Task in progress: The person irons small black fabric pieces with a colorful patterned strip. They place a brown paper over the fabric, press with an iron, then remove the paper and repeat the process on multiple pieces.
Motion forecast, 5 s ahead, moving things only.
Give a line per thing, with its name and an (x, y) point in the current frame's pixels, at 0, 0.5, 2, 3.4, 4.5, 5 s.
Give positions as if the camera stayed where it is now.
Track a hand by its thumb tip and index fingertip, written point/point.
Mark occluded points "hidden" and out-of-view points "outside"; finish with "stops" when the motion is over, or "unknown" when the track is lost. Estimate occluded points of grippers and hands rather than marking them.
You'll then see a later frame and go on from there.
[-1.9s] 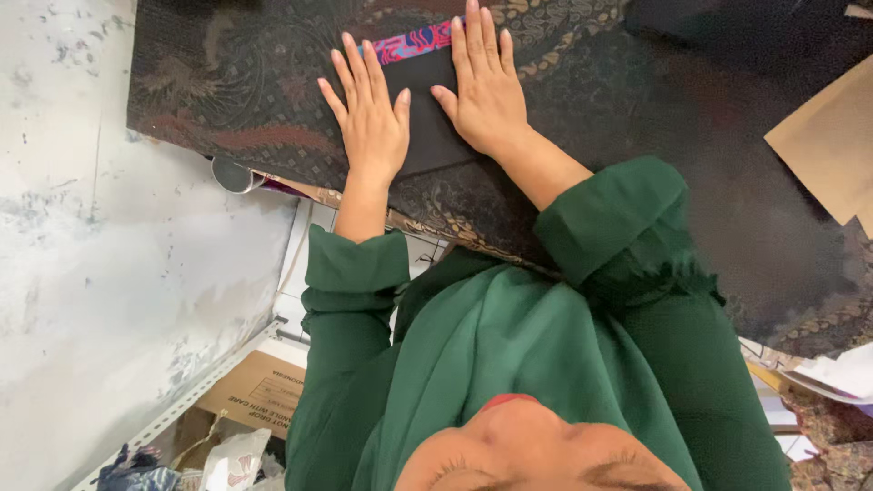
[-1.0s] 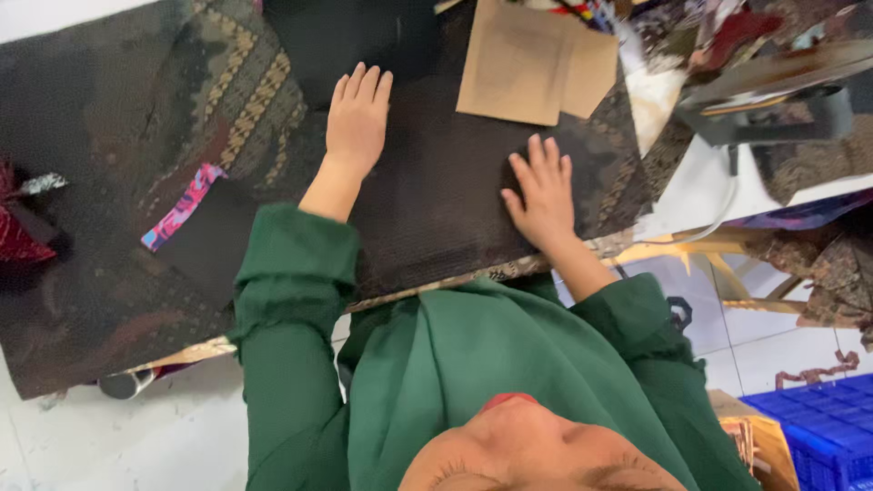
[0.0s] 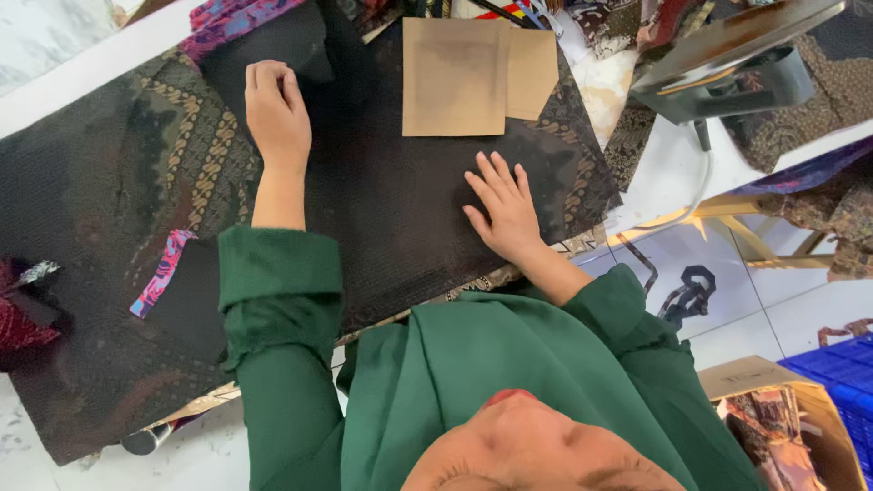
black fabric piece with pink patterned strip: (273, 52) (373, 189) (370, 159) (374, 205) (377, 202) (380, 199)
square brown paper: (454, 78) (454, 78) (454, 78) (387, 203) stops
left hand: (288, 74)/(286, 74) (424, 263)/(412, 220) (338, 127)/(320, 119) (373, 276)/(358, 248) (372, 272)/(363, 249) (380, 251)/(365, 231)
right hand: (470, 209)/(471, 173) (693, 117)/(754, 102) (774, 104)/(740, 83) (424, 254)/(400, 238) (428, 245)/(415, 231) (430, 244)/(422, 232)

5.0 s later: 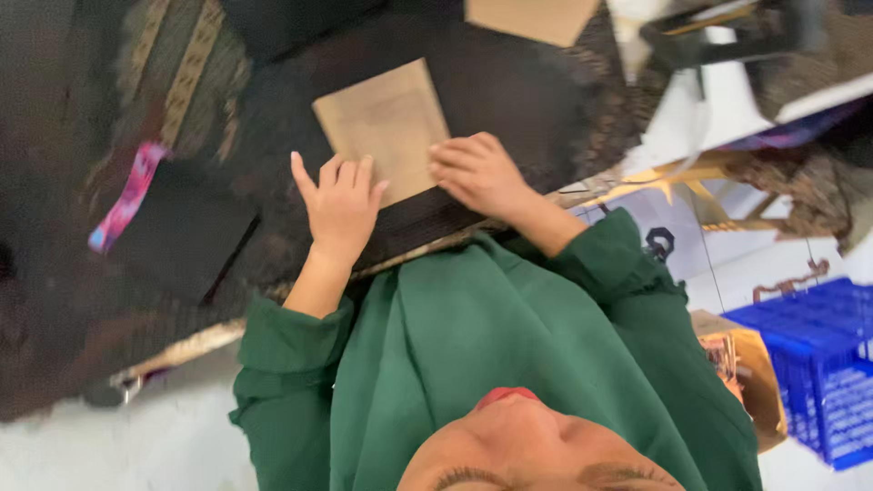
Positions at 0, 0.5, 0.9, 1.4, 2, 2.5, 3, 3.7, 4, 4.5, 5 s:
grey clothes iron: (737, 30) (737, 30) (737, 30) (737, 30) (737, 30) (737, 30) (594, 77) (477, 152) (459, 115) (468, 141) (470, 144)
left hand: (383, 187)/(368, 162) (414, 184)/(416, 127) (410, 174)/(408, 115) (419, 187)/(420, 116) (414, 191)/(441, 124) (420, 190)/(443, 139) (414, 188)/(434, 139) (413, 187)/(430, 136) (415, 190)/(410, 130) (402, 108)/(388, 100) (414, 60)/(407, 49)
right hand: (442, 182)/(436, 167) (449, 189)/(447, 180) (419, 57)/(422, 27) (432, 88)/(448, 98) (450, 181)/(443, 165) (624, 111)/(699, 96) (581, 53)/(610, 31) (448, 126)/(474, 105) (425, 77)/(448, 51) (434, 110)/(461, 89) (438, 118)/(463, 96)

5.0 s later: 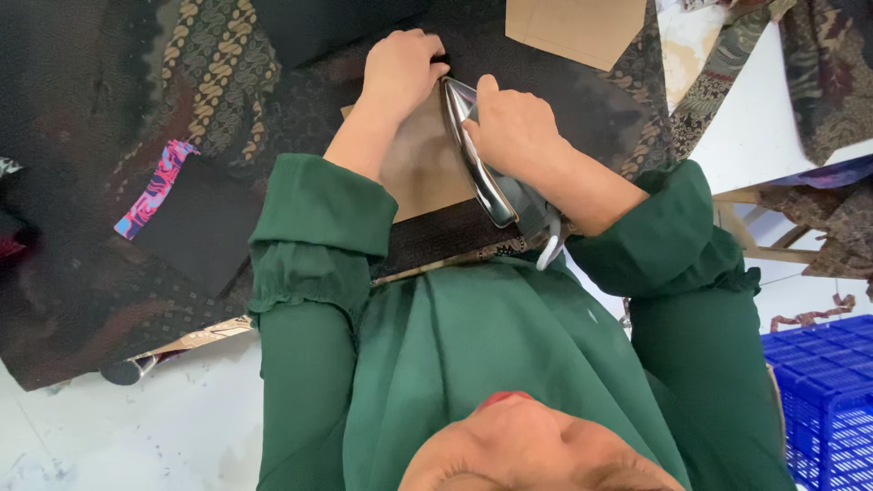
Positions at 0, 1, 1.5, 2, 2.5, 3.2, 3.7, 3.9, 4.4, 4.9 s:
black fabric piece with pink patterned strip: (412, 136) (413, 152) (409, 146) (408, 167) (399, 168) (397, 167) (397, 167) (400, 168) (402, 160) (415, 171)
square brown paper: (415, 153) (416, 165) (408, 159) (394, 180) stops
grey clothes iron: (496, 155) (506, 118) (480, 73) (411, 75) (408, 76) (410, 80) (413, 71) (418, 77) (421, 60) (389, 75)
left hand: (445, 65)/(438, 54) (449, 126)/(447, 100) (452, 130)/(445, 122) (427, 191)/(431, 166) (357, 196)/(334, 188) (322, 131)/(321, 137) (321, 135)/(316, 133) (324, 134)/(321, 131) (377, 145)/(336, 122) (380, 187)/(351, 160)
right hand: (466, 128)/(493, 107) (476, 76)/(503, 47) (416, 69)/(434, 30) (347, 93)/(364, 70) (342, 98)/(356, 78) (343, 99)/(360, 82) (345, 93)/(359, 74) (350, 104)/(366, 85) (356, 61)/(373, 42) (353, 139)/(328, 81)

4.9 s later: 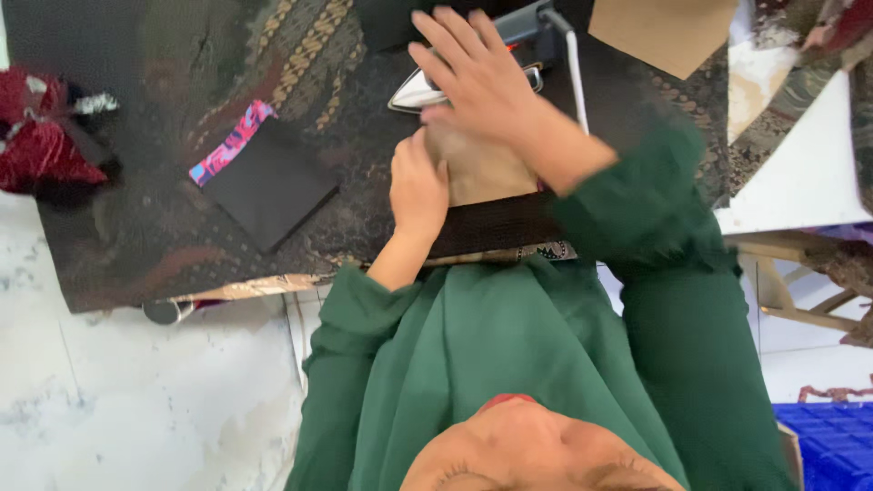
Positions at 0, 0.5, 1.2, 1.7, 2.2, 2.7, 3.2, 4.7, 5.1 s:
black fabric piece with pink patterned strip: (480, 157) (476, 151) (482, 147) (468, 142) (480, 143) (474, 149) stops
pentagonal brown paper: (663, 30) (663, 30) (663, 30) (663, 30) (663, 30) (663, 30) (663, 30) (646, 16) (555, 45)
grey clothes iron: (471, 61) (471, 61) (471, 61) (471, 61) (425, 96) (434, 122) (444, 118) (838, 90) (838, 90)
left hand: (442, 167)/(422, 135) (433, 200)/(427, 181) (460, 216)/(456, 178) (471, 210)/(493, 167) (488, 206)/(507, 179) (451, 240)/(446, 229) (427, 223)/(427, 204) (433, 224)/(437, 208) (424, 232)/(427, 213)
right hand: (435, 112)/(430, 51) (529, 208)/(532, 174) (532, 215)/(530, 185) (503, 181)/(505, 156) (386, 148)/(390, 108) (420, 168)/(418, 146) (430, 154)/(432, 133) (633, 69)/outside (595, 40)/(585, 28)

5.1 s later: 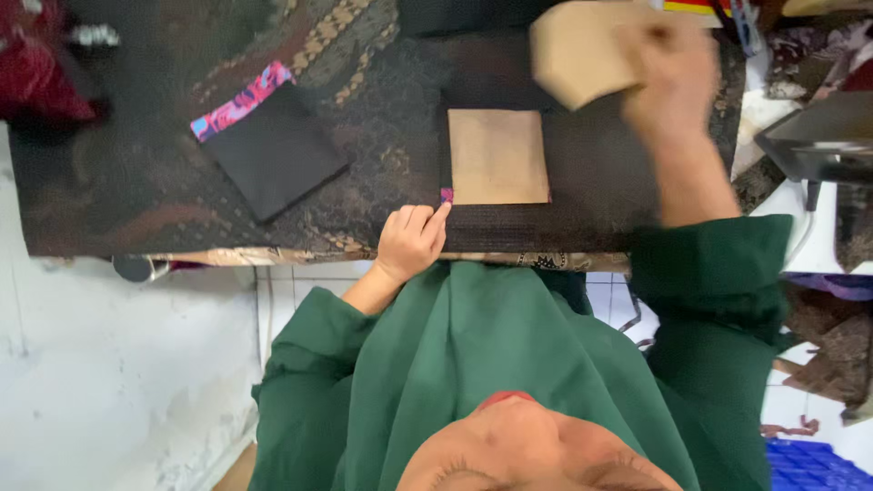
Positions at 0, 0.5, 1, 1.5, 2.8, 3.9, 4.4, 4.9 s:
black fabric piece with pink patterned strip: (495, 150) (495, 150) (495, 150) (495, 150) (495, 150) (495, 150) (497, 139) (508, 137)
square brown paper: (498, 157) (498, 157) (498, 157) (498, 157) (504, 143) (715, 51) stops
pentagonal brown paper: (600, 52) (441, 117) (458, 171) (543, 118) (635, 67) stops
left hand: (441, 222)/(447, 203) (440, 224)/(447, 202) (419, 172)/(423, 156) (451, 182)/(452, 106) (451, 166)/(449, 116) (443, 171)/(440, 161) (456, 197)/(462, 180) (466, 178)/(468, 172)
right hand: (632, 54)/(624, 41) (471, 117)/(432, 120) (480, 175)/(445, 177) (568, 141)/(552, 105) (509, 215)/(496, 186) (631, 157)/(631, 139) (569, 199)/(565, 180) (566, 207)/(574, 194)

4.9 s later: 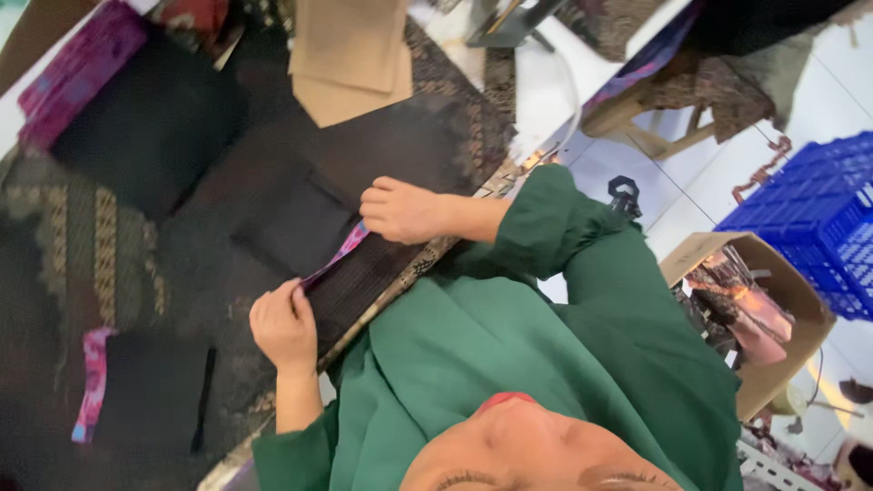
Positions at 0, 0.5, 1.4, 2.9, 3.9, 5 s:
black fabric piece with pink patterned strip: (300, 229) (299, 227) (247, 309) (137, 389) (154, 372) (129, 394)
left hand: (297, 286)/(294, 281) (303, 293)/(301, 289) (233, 347)/(196, 344) (146, 445)/(83, 477) (72, 432)/(71, 434) (151, 450)/(163, 453)
right hand: (388, 236)/(380, 225) (376, 229)/(369, 226) (288, 259)/(264, 257) (101, 340)/(63, 336) (100, 321)/(93, 316) (178, 346)/(181, 338)

